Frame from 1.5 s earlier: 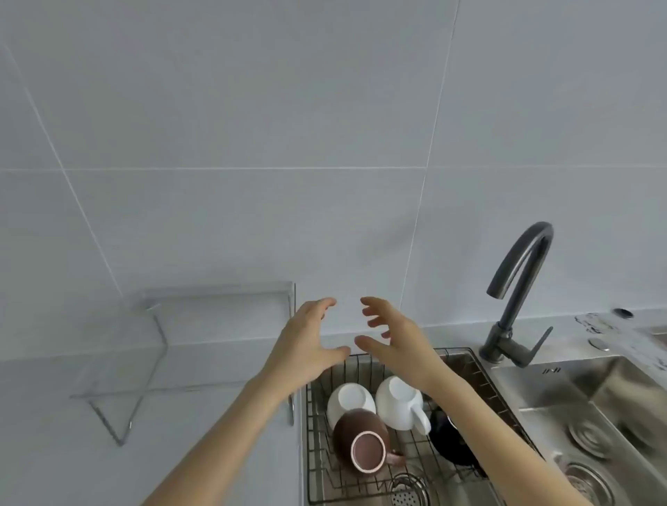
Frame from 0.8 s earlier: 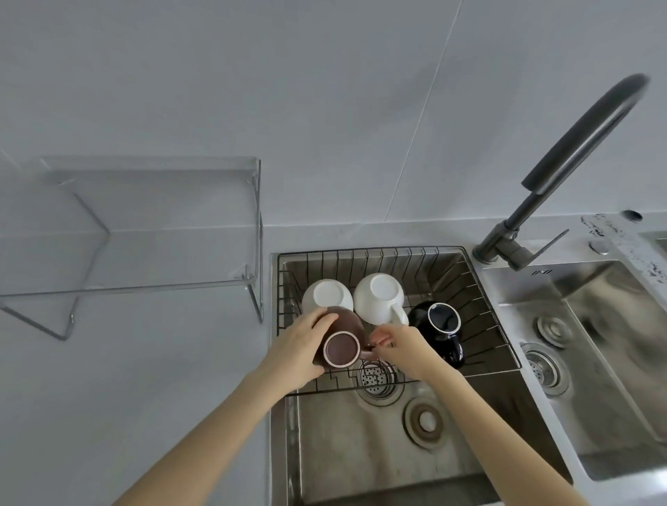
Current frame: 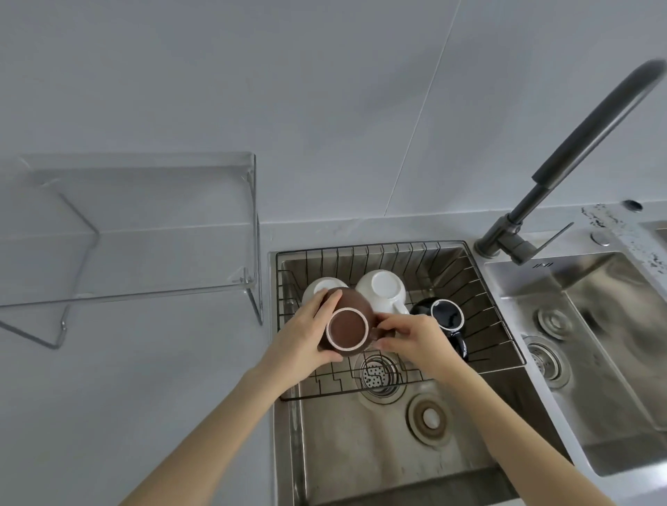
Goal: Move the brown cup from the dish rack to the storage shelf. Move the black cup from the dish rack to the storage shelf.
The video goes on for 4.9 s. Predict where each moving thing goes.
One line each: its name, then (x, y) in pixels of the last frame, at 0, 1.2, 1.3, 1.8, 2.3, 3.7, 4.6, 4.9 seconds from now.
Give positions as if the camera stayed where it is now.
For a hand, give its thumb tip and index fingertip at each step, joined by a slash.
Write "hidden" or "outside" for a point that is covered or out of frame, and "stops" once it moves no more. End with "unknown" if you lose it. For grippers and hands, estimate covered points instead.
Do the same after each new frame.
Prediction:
brown cup: (347, 321) (32, 180) (32, 182) (44, 184) (59, 184) hidden hidden (66, 191)
black cup: (443, 324) hidden hidden hidden hidden (442, 324) (456, 274) (408, 215)
left hand: (344, 355)/(339, 286) (56, 204)/outside (55, 204)/(0, 150) (49, 198)/(25, 159) (58, 200)/(33, 167) (425, 338)/(431, 298) (458, 291)/(457, 246) (414, 235)/(394, 176)
right hand: (375, 347)/(373, 335) (82, 180)/(88, 182) (82, 181)/(87, 184) (83, 181)/(92, 183) (92, 180)/(94, 176) (454, 348)/(463, 344) (481, 292)/(485, 293) (446, 226)/(448, 228)

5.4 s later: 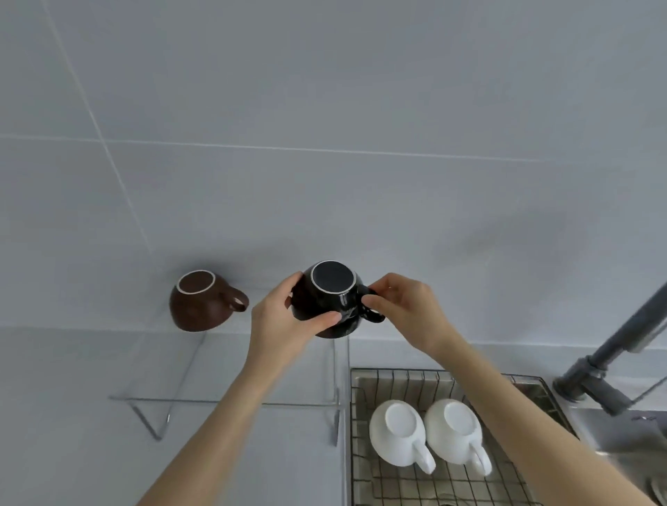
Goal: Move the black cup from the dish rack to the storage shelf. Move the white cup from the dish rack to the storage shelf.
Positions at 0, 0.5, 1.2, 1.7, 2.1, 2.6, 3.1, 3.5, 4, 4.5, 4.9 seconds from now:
black cup: (329, 298) (297, 302) stops
white cup: (398, 432) (398, 432) (398, 432) (398, 432) (398, 432) (405, 432) (403, 431) (421, 382) (322, 323) (192, 347) (180, 354)
left hand: (340, 316)/(314, 273) (307, 311)/(285, 285) (311, 311)/(283, 291) (312, 314)/(279, 293) (418, 377)/(420, 352) (403, 452)/(402, 389) (404, 450)/(398, 391) (426, 401)/(411, 340) (335, 359)/(301, 292) (183, 376)/(168, 320) (159, 385)/(151, 326)
right hand: (365, 299)/(370, 300) (326, 294)/(326, 294) (328, 293)/(323, 290) (344, 291)/(336, 279) (438, 371)/(428, 364) (419, 455)/(426, 443) (424, 450)/(424, 449) (450, 404)/(448, 397) (355, 345)/(355, 343) (204, 355)/(212, 355) (183, 362)/(193, 366)

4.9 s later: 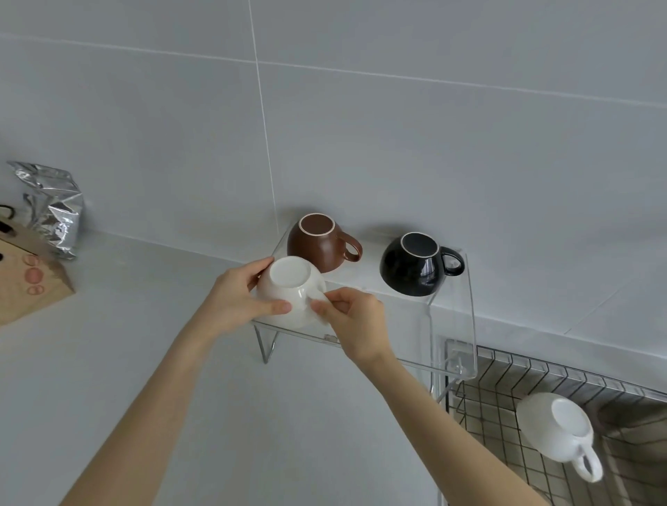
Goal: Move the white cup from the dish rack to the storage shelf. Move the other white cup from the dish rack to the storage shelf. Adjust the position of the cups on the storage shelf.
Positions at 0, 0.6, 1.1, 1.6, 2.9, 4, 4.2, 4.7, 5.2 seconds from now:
white cup: (554, 426) (554, 426) (554, 426) (560, 424) (553, 321) (409, 317) stops
left hand: (295, 316)/(279, 260) (299, 313)/(286, 259) (550, 385)/(535, 327) (569, 447)/(560, 395) (581, 358)/(538, 278) (430, 337)/(394, 297) (434, 338)/(401, 306) (437, 340)/(399, 300) (423, 271)/(385, 245)
right hand: (313, 299)/(318, 305) (315, 299)/(319, 295) (583, 382)/(573, 365) (593, 454)/(595, 450) (616, 345)/(604, 338) (449, 320)/(440, 318) (451, 318)/(441, 315) (455, 317)/(443, 314) (486, 269)/(472, 260)

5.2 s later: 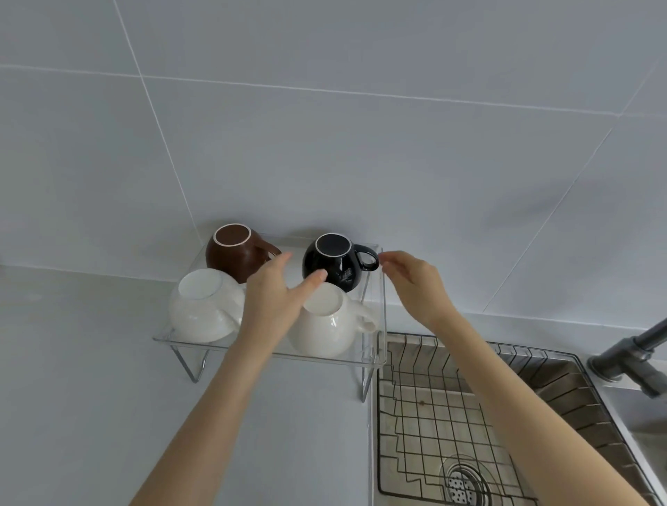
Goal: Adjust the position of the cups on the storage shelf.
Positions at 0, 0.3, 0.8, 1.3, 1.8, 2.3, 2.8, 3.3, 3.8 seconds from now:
white cup: (206, 305) (206, 305) (206, 305) (206, 305) (206, 305) (209, 304) (211, 305) (205, 305) (181, 304)
left hand: (324, 271)/(292, 249) (338, 258)/(323, 251) (331, 268)/(328, 248) (328, 267)/(327, 245) (250, 284)/(250, 250) (182, 335)/(195, 272) (200, 325)/(195, 277) (202, 328)/(190, 284) (288, 291)/(256, 244)
right hand: (388, 262)/(378, 255) (371, 253)/(362, 246) (372, 255)/(368, 258) (373, 256)/(371, 258) (319, 268)/(311, 255) (233, 319)/(236, 306) (262, 313)/(249, 301) (262, 306)/(252, 298) (301, 341)/(288, 312)

